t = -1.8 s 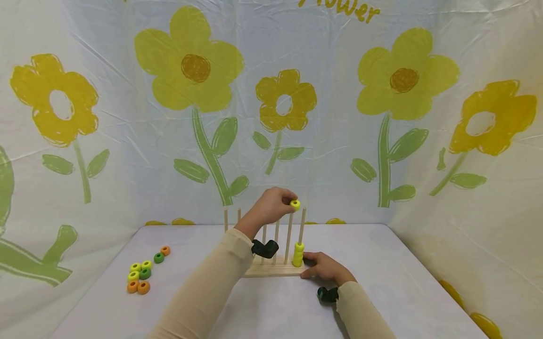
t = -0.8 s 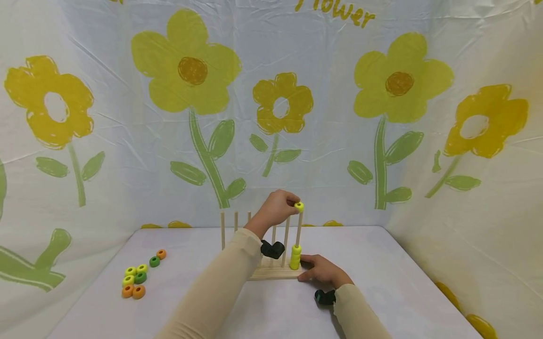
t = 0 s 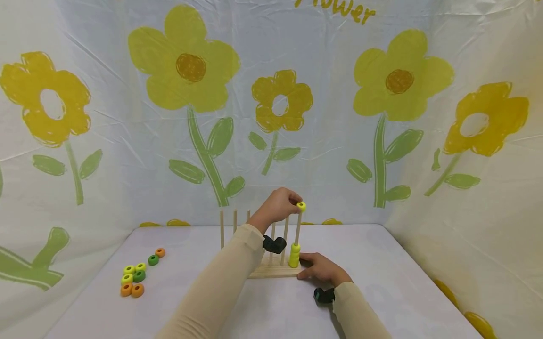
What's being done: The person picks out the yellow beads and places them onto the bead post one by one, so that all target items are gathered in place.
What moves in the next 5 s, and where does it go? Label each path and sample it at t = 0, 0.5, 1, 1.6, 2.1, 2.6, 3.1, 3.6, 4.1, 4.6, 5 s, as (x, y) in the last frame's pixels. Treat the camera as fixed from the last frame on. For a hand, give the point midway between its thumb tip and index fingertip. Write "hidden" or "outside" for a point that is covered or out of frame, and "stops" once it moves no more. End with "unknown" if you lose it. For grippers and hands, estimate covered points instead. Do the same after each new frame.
yellow bead: (301, 206) (296, 242) stops
left hand: (304, 207) (303, 209) (298, 203) (283, 201) (268, 201) (248, 199) (223, 202) (203, 207) (188, 216) (174, 227) (164, 239)

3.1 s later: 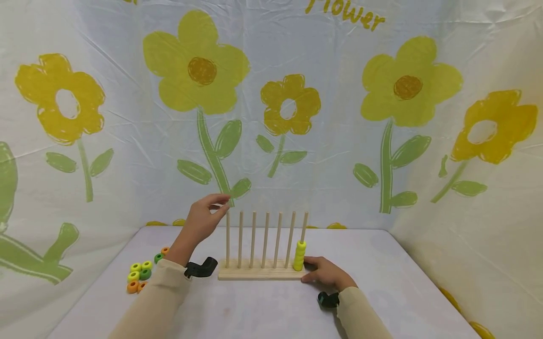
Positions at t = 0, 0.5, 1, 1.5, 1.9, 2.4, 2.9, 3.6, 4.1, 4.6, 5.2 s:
left hand: (230, 202) (211, 208) (196, 216) (181, 226) (171, 238) (156, 252) (141, 260) (133, 274) (130, 279) (132, 280) (131, 274)

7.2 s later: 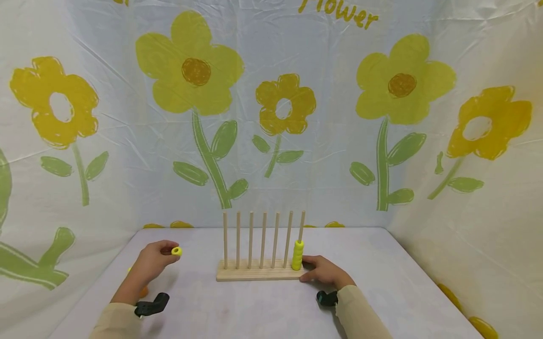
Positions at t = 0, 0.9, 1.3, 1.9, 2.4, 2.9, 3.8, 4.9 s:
yellow bead: (176, 251) (197, 246) (207, 243) (221, 241) (235, 239) (250, 236) (269, 227) (289, 216)
left hand: (177, 254) (198, 248) (208, 246) (222, 243) (236, 239) (252, 237) (271, 229) (292, 216)

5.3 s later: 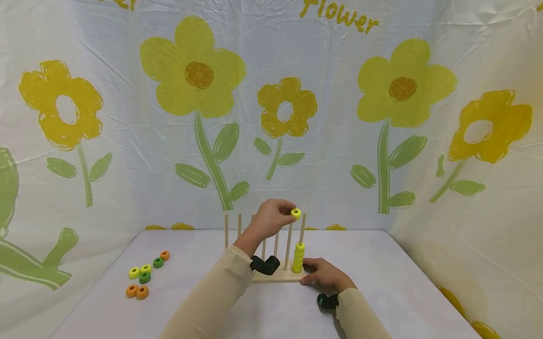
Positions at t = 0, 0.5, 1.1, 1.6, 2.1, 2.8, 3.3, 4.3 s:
yellow bead: (295, 214) (301, 209) (305, 208) (306, 209) (300, 241) stops
left hand: (299, 214) (303, 210) (307, 209) (308, 210) (308, 212) (297, 207) (279, 207) (232, 208)

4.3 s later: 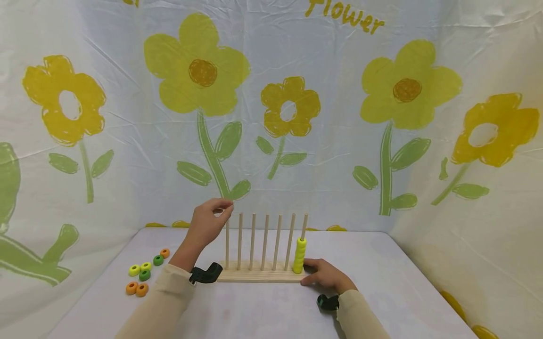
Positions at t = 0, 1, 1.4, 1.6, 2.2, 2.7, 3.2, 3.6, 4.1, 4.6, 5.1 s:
left hand: (234, 208) (195, 216) (182, 224) (177, 227) (164, 238) (153, 249) (144, 259) (139, 265) (136, 271) (134, 271) (134, 266)

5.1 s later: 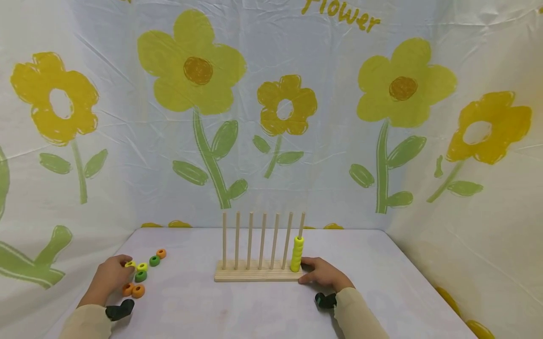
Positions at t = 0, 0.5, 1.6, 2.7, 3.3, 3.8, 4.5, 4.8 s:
yellow bead: (131, 265) (134, 256) (169, 251) (203, 249) (223, 248) (241, 241) (261, 230) (270, 226)
left hand: (130, 267) (135, 258) (170, 253) (206, 251) (225, 248) (242, 243) (263, 233) (271, 229)

